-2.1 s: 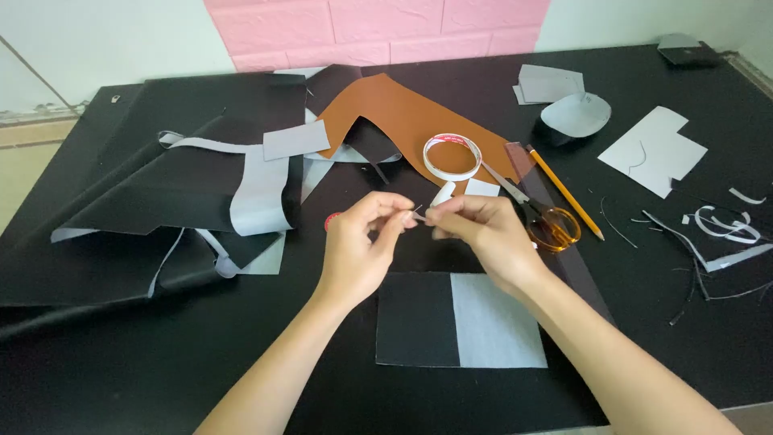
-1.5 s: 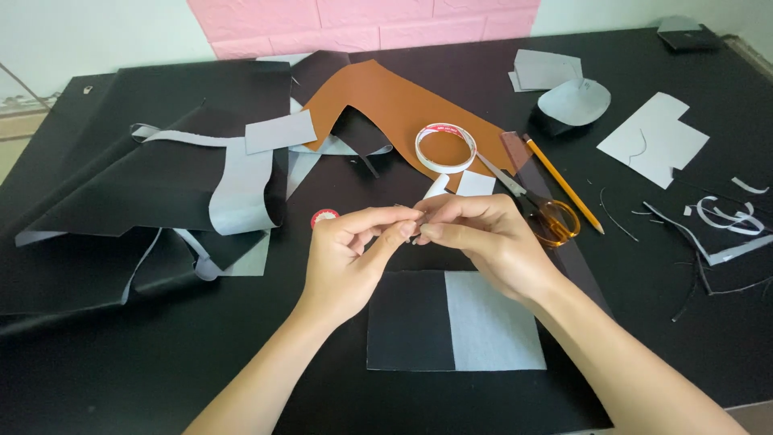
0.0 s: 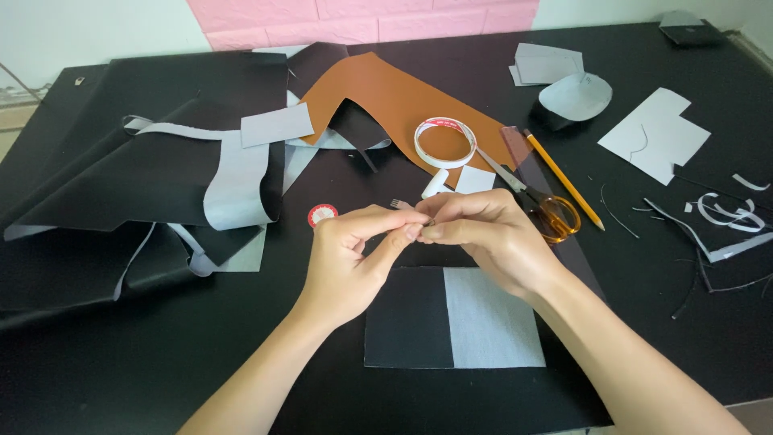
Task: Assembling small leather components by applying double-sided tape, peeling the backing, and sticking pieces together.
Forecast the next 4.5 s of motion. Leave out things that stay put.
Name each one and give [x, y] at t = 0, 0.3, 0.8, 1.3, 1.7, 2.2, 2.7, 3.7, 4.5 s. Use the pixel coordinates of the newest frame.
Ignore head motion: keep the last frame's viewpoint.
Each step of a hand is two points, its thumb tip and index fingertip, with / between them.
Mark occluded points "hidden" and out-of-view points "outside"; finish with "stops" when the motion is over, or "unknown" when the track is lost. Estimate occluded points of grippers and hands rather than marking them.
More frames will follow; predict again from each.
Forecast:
sewing needle with black thread: [424, 227] [426, 231] [414, 212] [415, 211] [419, 216] [415, 213] [415, 215] stops
left hand: [417, 226]/[431, 217] [417, 228]/[434, 222] [402, 212]/[415, 205] [401, 214]/[414, 208] [405, 219]/[420, 212] [401, 214]/[416, 206] [405, 219]/[416, 208] [400, 220]/[414, 207] [410, 224]/[413, 212]
right hand: [426, 231]/[424, 249] [431, 232]/[434, 249] [421, 225]/[404, 226] [427, 216]/[409, 216] [426, 217]/[411, 219] [427, 220]/[409, 214] [426, 218]/[406, 217] [422, 213]/[406, 205] [432, 198]/[418, 199]

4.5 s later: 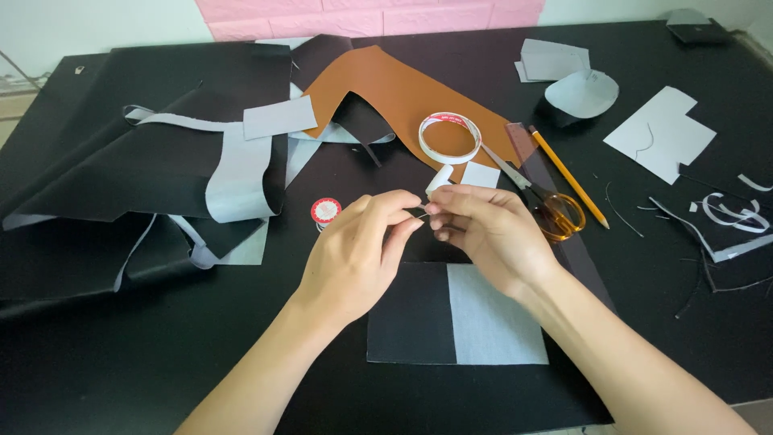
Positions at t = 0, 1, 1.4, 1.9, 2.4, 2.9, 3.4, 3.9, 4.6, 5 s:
sewing needle with black thread: [422, 216] [416, 211] [416, 210] [417, 215] [419, 211] [424, 220] [423, 222] [423, 219] [416, 238] [365, 199]
left hand: [416, 221]/[420, 209] [411, 215]/[402, 204] [410, 217]/[402, 207] [417, 221]/[413, 214] [416, 221]/[416, 220] [417, 225]/[414, 229] [408, 225]/[405, 229] [405, 229]/[407, 222] [408, 238]/[408, 226] [356, 208]/[357, 191]
right hand: [439, 195]/[424, 196] [428, 208]/[417, 204] [431, 208]/[417, 199] [437, 202]/[419, 200] [417, 215]/[410, 212] [424, 202]/[415, 217] [424, 194]/[418, 212] [434, 220]/[422, 221] [465, 182]/[447, 180] [516, 152]/[502, 144]

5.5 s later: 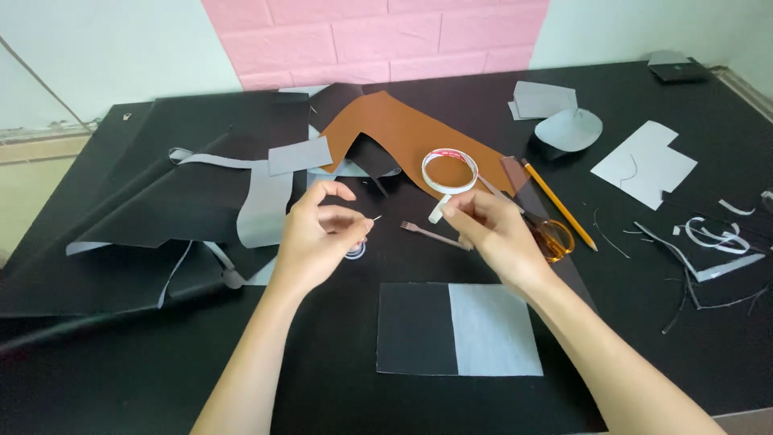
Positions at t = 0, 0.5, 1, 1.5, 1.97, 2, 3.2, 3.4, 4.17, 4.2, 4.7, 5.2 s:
small thread spool with red and white end: [355, 250] [355, 250] [374, 221] [329, 186] [290, 181] [281, 176] [211, 213] [200, 211] [292, 215] [300, 220] [337, 235] [339, 238]
sewing needle with black thread: [376, 219] [431, 256] [448, 227] [466, 198] [522, 162] [524, 162] hidden hidden hidden hidden hidden hidden
left hand: [366, 228]/[356, 202] [419, 256]/[426, 255] [373, 226]/[369, 194] [318, 192]/[300, 163] [275, 182]/[249, 150] [263, 177]/[238, 151] [194, 194]/[160, 179] [181, 198]/[143, 201] [305, 189]/[253, 140] [317, 193]/[266, 139] [358, 212]/[319, 154] [357, 210]/[327, 160]
right hand: [447, 213]/[436, 214] [427, 241]/[426, 266] [448, 216]/[439, 233] [474, 199]/[470, 213] [535, 168]/[519, 180] [539, 165]/[523, 177] [610, 158]/[588, 167] [633, 159]/[625, 178] [470, 247]/[461, 242] [460, 262]/[454, 254] [497, 243]/[467, 184] [492, 231]/[483, 180]

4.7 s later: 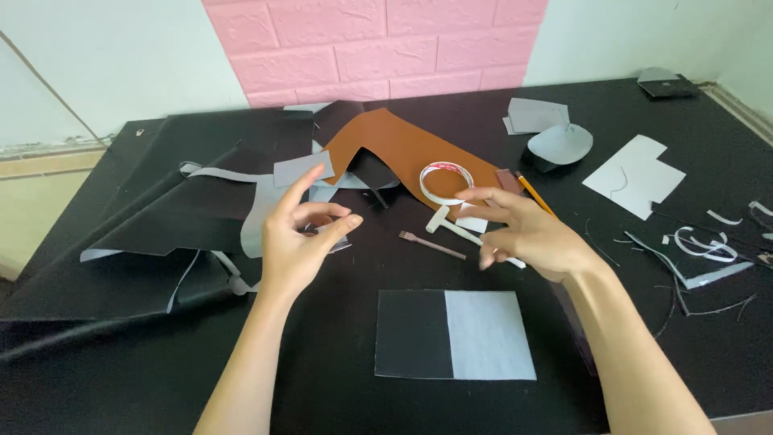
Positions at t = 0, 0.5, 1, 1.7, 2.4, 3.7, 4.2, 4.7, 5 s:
small thread spool with red and white end: [337, 240] [340, 242] [339, 242] [329, 241] [330, 234] [349, 255] [344, 250] [358, 265] [355, 264]
scissors with orange handles: [525, 222] [525, 222] [525, 222] [512, 229] [514, 189] [410, 283] stops
left hand: [357, 220]/[321, 166] [357, 219]/[328, 172] [358, 218]/[337, 180] [334, 196]/[339, 209] [319, 194]/[309, 189] [369, 224]/[339, 214] [356, 202]/[334, 210] [372, 231]/[354, 221] [370, 227]/[352, 220]
right hand: [490, 250]/[461, 194] [484, 238]/[476, 190] [480, 223]/[490, 185] [525, 257]/[519, 225] [533, 219]/[531, 188] [443, 298]/[413, 275] [449, 301]/[418, 277] stops

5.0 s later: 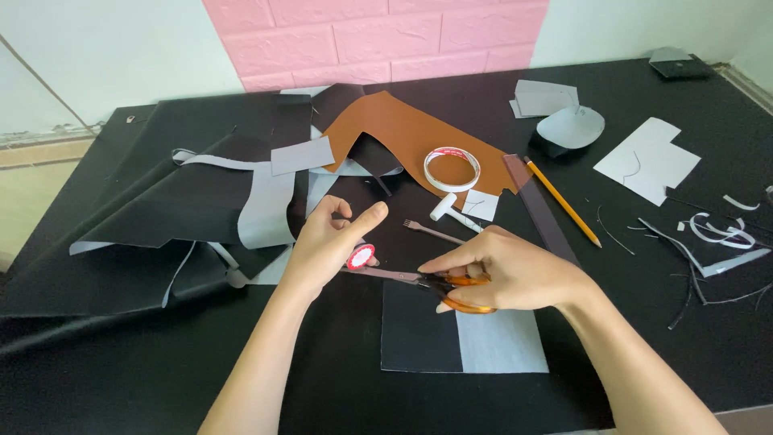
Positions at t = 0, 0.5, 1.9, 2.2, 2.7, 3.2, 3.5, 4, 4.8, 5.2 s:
small thread spool with red and white end: [359, 256] [357, 254] [318, 224] [304, 212] [333, 215] [358, 191] [360, 192] [416, 222] [405, 217] [357, 193]
scissors with orange handles: [429, 280] [430, 288] [435, 231] [421, 240] [393, 255] [422, 225] [414, 232] [467, 203] [473, 202] [433, 230]
left hand: [375, 217]/[354, 209] [376, 209]/[354, 208] [301, 160]/[297, 187] [248, 171]/[287, 186] [284, 186]/[318, 188] [339, 188]/[350, 186] [339, 193]/[350, 186] [397, 219]/[412, 206] [418, 231]/[409, 216] [369, 203]/[363, 182]
right hand: [457, 293]/[424, 273] [454, 308]/[418, 281] [455, 269]/[436, 227] [428, 268]/[408, 234] [401, 269]/[378, 269] [430, 232]/[403, 241] [418, 244]/[394, 245] [437, 227]/[446, 192] [435, 222]/[453, 190] [411, 246]/[408, 222]

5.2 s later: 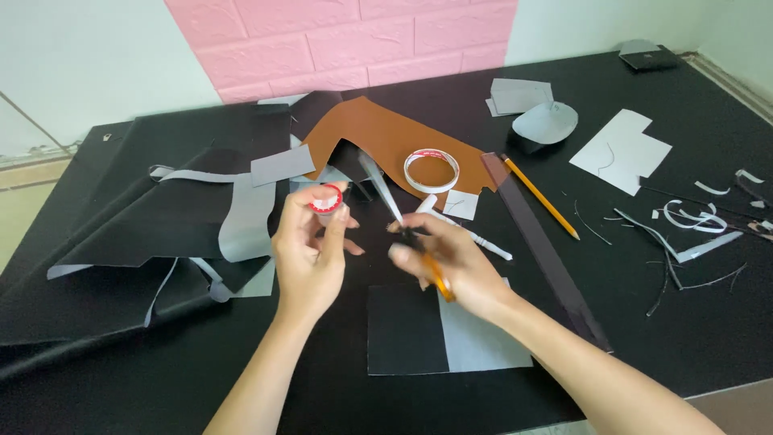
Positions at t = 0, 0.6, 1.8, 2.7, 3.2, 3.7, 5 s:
small thread spool with red and white end: [325, 203] [340, 211] [381, 229] [567, 177] stops
scissors with orange handles: [407, 234] [399, 250] [487, 204] stops
sewing needle with black thread: [462, 242] [462, 242] [462, 242] [466, 244] [468, 244] [425, 217] [437, 227]
left hand: [345, 210]/[336, 190] [355, 223]/[350, 202] [401, 243]/[376, 194] [407, 242]/[385, 210] [391, 235]/[380, 208] [412, 246]/[401, 220] [409, 245]/[411, 238]
right hand: [387, 251]/[385, 227] [381, 270]/[381, 238] [487, 226]/[499, 197] [531, 182]/[582, 164] [471, 248]/[468, 242] [427, 220]/[419, 222] [442, 200]/[434, 208]

